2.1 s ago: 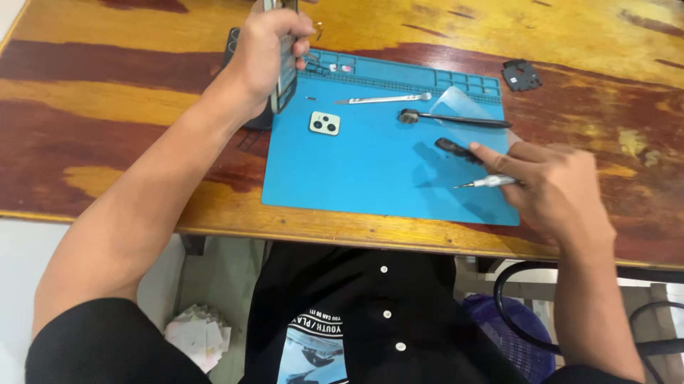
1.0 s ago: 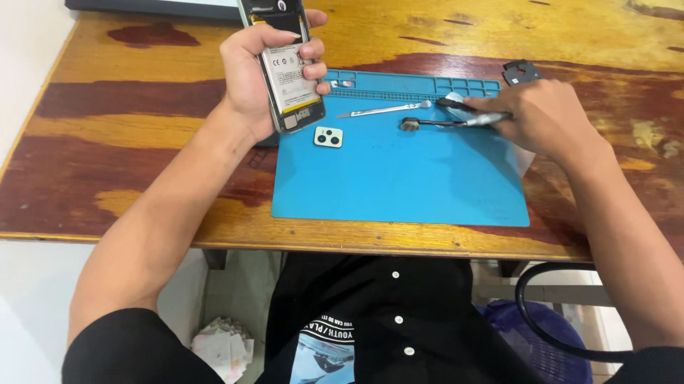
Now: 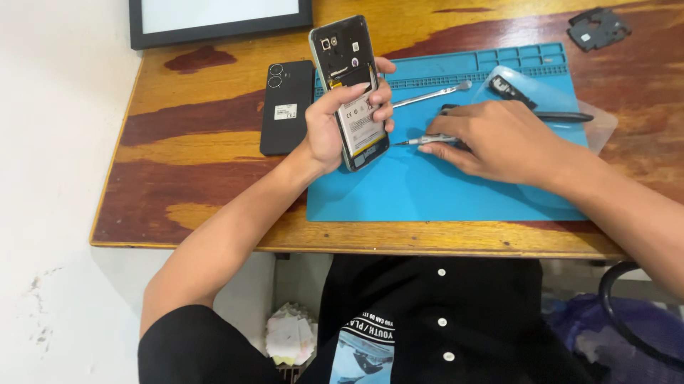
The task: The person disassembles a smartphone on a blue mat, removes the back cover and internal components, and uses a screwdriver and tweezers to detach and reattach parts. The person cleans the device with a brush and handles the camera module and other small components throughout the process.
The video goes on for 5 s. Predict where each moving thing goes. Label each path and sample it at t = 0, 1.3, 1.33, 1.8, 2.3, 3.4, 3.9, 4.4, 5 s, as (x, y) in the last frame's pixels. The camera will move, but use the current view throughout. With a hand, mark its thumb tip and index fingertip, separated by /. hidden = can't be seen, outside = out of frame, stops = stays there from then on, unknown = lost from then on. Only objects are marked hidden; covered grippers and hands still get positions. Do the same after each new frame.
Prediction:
silver precision screwdriver: (433, 140) (434, 146) (434, 146) (429, 151) (429, 151) (576, 52) (474, 107) (422, 161) (415, 163)
left hand: (359, 86)/(390, 68) (365, 83)/(397, 68) (365, 82)/(397, 68) (365, 83)/(396, 70) (364, 85)/(395, 72) (360, 92)/(391, 79) (353, 106)/(392, 72) (361, 130)/(387, 82) (360, 124)/(383, 83)
right hand: (427, 154)/(434, 141) (425, 158)/(434, 145) (425, 158)/(434, 144) (423, 161)/(439, 142) (420, 162)/(433, 138) (542, 89)/(580, 73) (454, 123)/(458, 108) (413, 170)/(413, 160) (410, 172)/(410, 160)

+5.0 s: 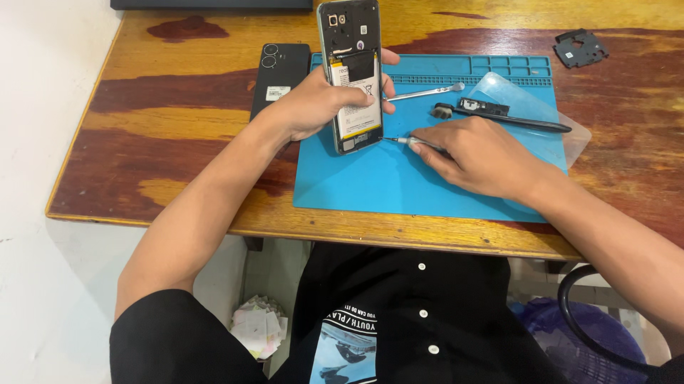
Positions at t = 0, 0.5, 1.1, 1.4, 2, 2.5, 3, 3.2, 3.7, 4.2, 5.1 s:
opened smartphone with exposed battery: (352, 76) (352, 78) (353, 79) (351, 79) (346, 82) (355, 80) (354, 81) (357, 80) (358, 79) (345, 131) (350, 140)
silver precision screwdriver: (419, 143) (418, 146) (464, 105) (502, 89) (421, 132) (429, 124) (435, 154) (441, 141) (448, 128) (452, 119) (444, 133)
small black speaker module: (483, 107) (483, 107) (481, 108) (480, 109) (406, 139) (413, 134) (423, 151) (423, 151) (428, 148) stops
left hand: (367, 100)/(394, 60) (367, 102)/(393, 62) (367, 104)/(396, 62) (368, 105)/(396, 63) (370, 103)/(395, 62) (381, 94)/(401, 59) (382, 97)/(401, 65) (384, 103)/(405, 58) (387, 97)/(408, 56) (361, 144)/(377, 115) (359, 147)/(384, 84)
right hand: (414, 150)/(413, 140) (409, 153)/(430, 142) (458, 113)/(475, 97) (482, 110)/(502, 87) (411, 148)/(413, 134) (414, 139)/(422, 127) (429, 168)/(426, 154) (435, 156)/(433, 142) (435, 144)/(444, 127) (447, 128)/(445, 116) (437, 139)/(451, 134)

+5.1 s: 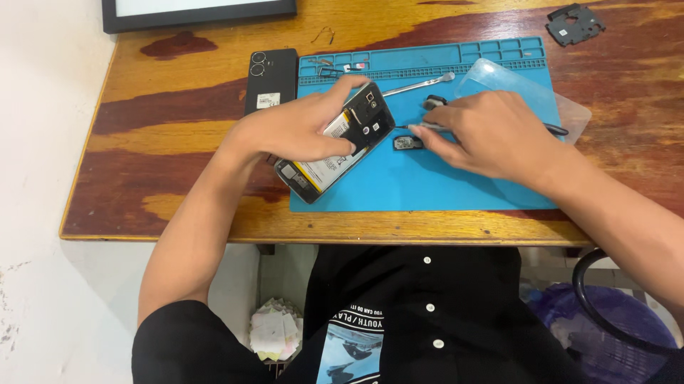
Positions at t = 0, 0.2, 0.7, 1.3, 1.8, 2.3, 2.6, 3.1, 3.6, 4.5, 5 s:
opened smartphone with exposed battery: (336, 142) (338, 141) (339, 138) (336, 140) (365, 111) (379, 130) (394, 114) (356, 85) (356, 77) (382, 91) (394, 98)
silver precision screwdriver: (430, 127) (429, 129) (437, 127) (442, 118) (464, 103) (437, 100) (446, 84) (437, 91) (444, 94) (457, 93) (470, 99)
small black speaker module: (415, 143) (415, 143) (415, 143) (414, 127) (418, 135) stops
left hand: (345, 148)/(364, 82) (344, 151)/(376, 74) (348, 148)/(369, 77) (360, 144)/(349, 105) (361, 121)/(378, 103) (372, 134)/(386, 126) (390, 119)/(388, 112) (365, 92)/(358, 69) (356, 86)/(379, 49) (387, 106)/(395, 39) (393, 123)/(418, 50)
right hand: (422, 134)/(437, 127) (418, 136)/(439, 119) (431, 137)/(444, 104) (450, 130)/(442, 119) (473, 112)/(477, 112) (439, 115)/(415, 104) (454, 96)/(439, 81) (432, 104)/(431, 89) (438, 109)/(432, 79) (448, 99)/(440, 81) (463, 93)/(464, 100)

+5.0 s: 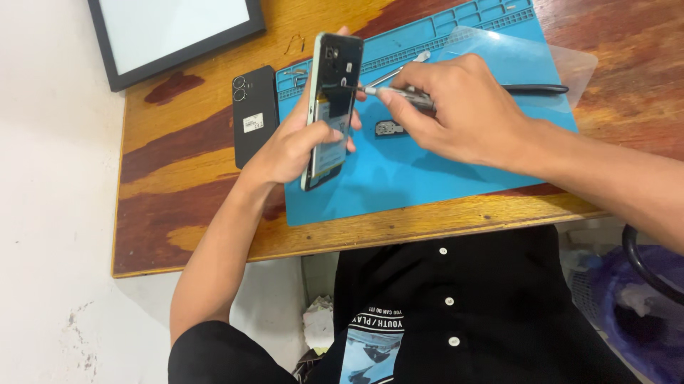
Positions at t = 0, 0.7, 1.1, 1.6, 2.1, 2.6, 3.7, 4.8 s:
opened smartphone with exposed battery: (331, 110) (339, 119) (342, 119) (345, 118) (346, 119) (344, 120) (345, 124) (308, 102)
silver precision screwdriver: (401, 96) (405, 108) (409, 106) (408, 108) (408, 111) (406, 113) (443, 63) (435, 46)
left hand: (334, 136)/(345, 55) (338, 136)/(366, 93) (338, 138)/(371, 97) (341, 137)/(374, 96) (342, 136)/(378, 101) (343, 142)/(373, 105) (349, 156)/(379, 118) (300, 143)/(332, 69)
right hand: (388, 93)/(398, 97) (390, 114)/(407, 105) (393, 104)/(414, 107) (398, 133)/(405, 92) (395, 132)/(410, 88) (393, 119)/(411, 101) (435, 79)/(445, 60) (423, 55)/(433, 45)

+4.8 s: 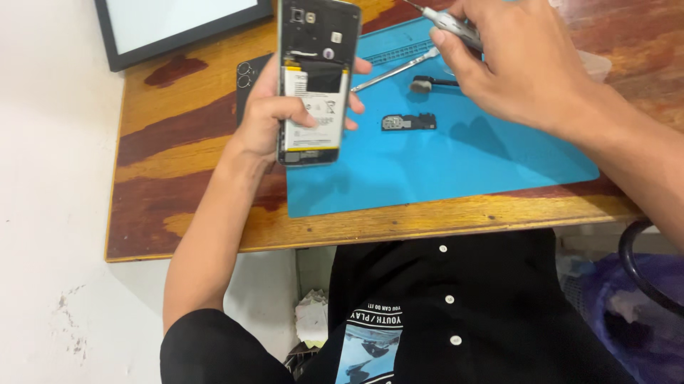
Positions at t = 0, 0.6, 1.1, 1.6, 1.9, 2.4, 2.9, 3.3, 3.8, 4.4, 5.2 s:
opened smartphone with exposed battery: (315, 80) (249, 65) (261, 68) (327, 92) (329, 95) (336, 101) (341, 99) (342, 99) (341, 99) (341, 127) (326, 103)
silver precision screwdriver: (451, 26) (447, 33) (441, 36) (438, 57) (435, 57) (436, 63) (436, 67) (438, 66) (441, 67) (453, 44) (448, 33)
left hand: (304, 123)/(341, 47) (251, 91)/(260, 14) (263, 94)/(283, 14) (309, 127)/(356, 71) (313, 131)/(361, 74) (331, 134)/(367, 77) (332, 132)/(373, 80) (334, 132)/(373, 78) (335, 132)/(372, 67) (324, 154)/(348, 49) (320, 146)/(353, 55)
right hand: (438, 35)/(448, 26) (429, 43)/(440, 34) (428, 47)/(442, 38) (420, 60)/(435, 61) (418, 62)/(433, 66) (418, 58)/(436, 76) (417, 68)/(438, 65) (422, 67)/(438, 60) (430, 73)/(448, 49) (446, 56)/(456, 41) (433, 46)/(450, 47)

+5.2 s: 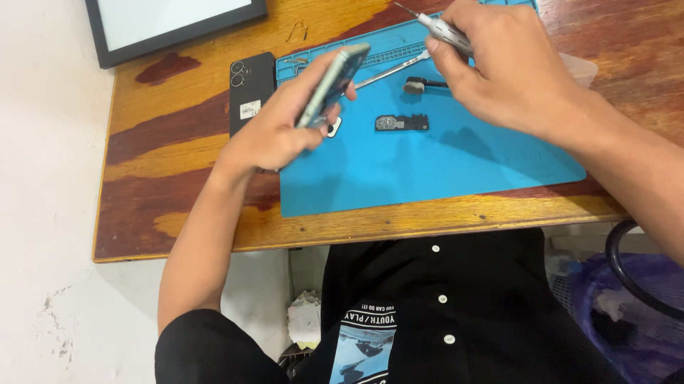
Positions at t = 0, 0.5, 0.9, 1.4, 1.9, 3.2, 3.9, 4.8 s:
opened smartphone with exposed battery: (324, 98) (333, 96) (331, 98) (284, 85) (261, 82) (316, 158) (314, 164) (250, 64)
silver precision screwdriver: (445, 31) (431, 53) (436, 60) (415, 101) (396, 136) outside outside (382, 114)
small black speaker module: (402, 123) (402, 123) (402, 123) (402, 123) (398, 129) outside (531, 32) (503, 37)
left hand: (318, 141)/(352, 52) (325, 131)/(356, 55) (342, 127)/(345, 63) (294, 91)/(283, 54) (269, 82)/(255, 44) (339, 190)/(323, 125) (340, 192)/(325, 119) (248, 40)/(261, 37)
right hand: (431, 43)/(447, 45) (420, 64)/(435, 63) (419, 75)/(432, 60) (416, 100)/(412, 83) (392, 157)/(388, 133) outside (528, 40)/(527, 11) (378, 133)/(360, 116)

